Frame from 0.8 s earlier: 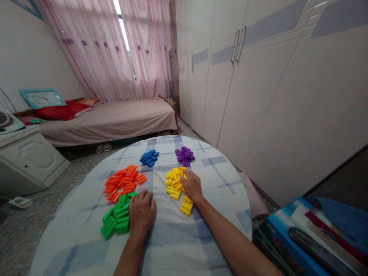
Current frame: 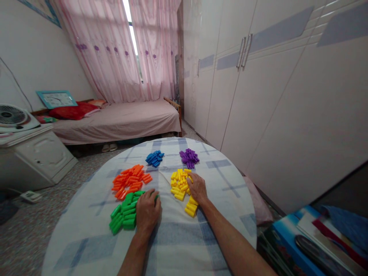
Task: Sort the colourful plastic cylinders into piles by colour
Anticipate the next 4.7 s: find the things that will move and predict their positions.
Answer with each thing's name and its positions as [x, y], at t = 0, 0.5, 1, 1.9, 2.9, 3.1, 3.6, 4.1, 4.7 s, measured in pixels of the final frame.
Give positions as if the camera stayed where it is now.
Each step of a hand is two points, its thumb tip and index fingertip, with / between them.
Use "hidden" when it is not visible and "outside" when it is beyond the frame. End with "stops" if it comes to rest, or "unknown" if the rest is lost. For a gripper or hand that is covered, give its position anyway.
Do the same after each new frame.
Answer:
pile of green plastic cylinders: [127, 212] [135, 210] [150, 206] [160, 203] [171, 196] stops
pile of orange plastic cylinders: [131, 181] [131, 181] [131, 181] [131, 181] [135, 177] [133, 179] [144, 179] [151, 183] [154, 184]
left hand: [157, 197]/[158, 192] [116, 199]/[112, 198] [141, 194]/[142, 191] [152, 195]/[150, 188] [124, 179]/[123, 175] [117, 181]/[117, 177] [139, 177]/[142, 172] [141, 167]/[143, 163] [145, 163]/[149, 164]

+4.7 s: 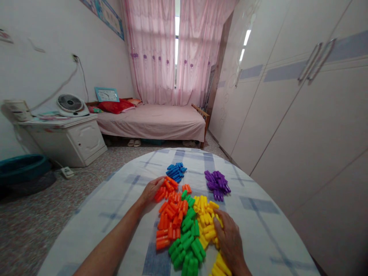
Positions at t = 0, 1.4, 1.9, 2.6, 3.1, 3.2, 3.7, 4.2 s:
pile of orange plastic cylinders: [171, 211] [174, 207] [174, 207] [174, 207] [174, 207] [174, 207] [166, 223] [166, 274]
pile of blue plastic cylinders: [176, 172] [183, 181] [194, 192] [184, 198] [184, 198] [184, 198] [184, 198] [184, 218]
pile of purple plastic cylinders: [217, 184] [217, 184] [217, 184] [217, 184] [215, 185] [214, 188] [206, 207] [209, 226]
left hand: [165, 179]/[169, 179] [191, 168]/[194, 172] [201, 199]/[205, 196] [153, 190]/[158, 191] [157, 190]/[160, 193] [157, 190]/[159, 192] [161, 192]/[164, 193] [182, 206]/[185, 198]
right hand: [217, 219]/[213, 212] [216, 221]/[216, 214] [215, 220]/[214, 213] [234, 187]/[229, 184] [213, 167]/[211, 168] [208, 172]/[205, 174] [199, 190]/[194, 187] [192, 224]/[188, 210]

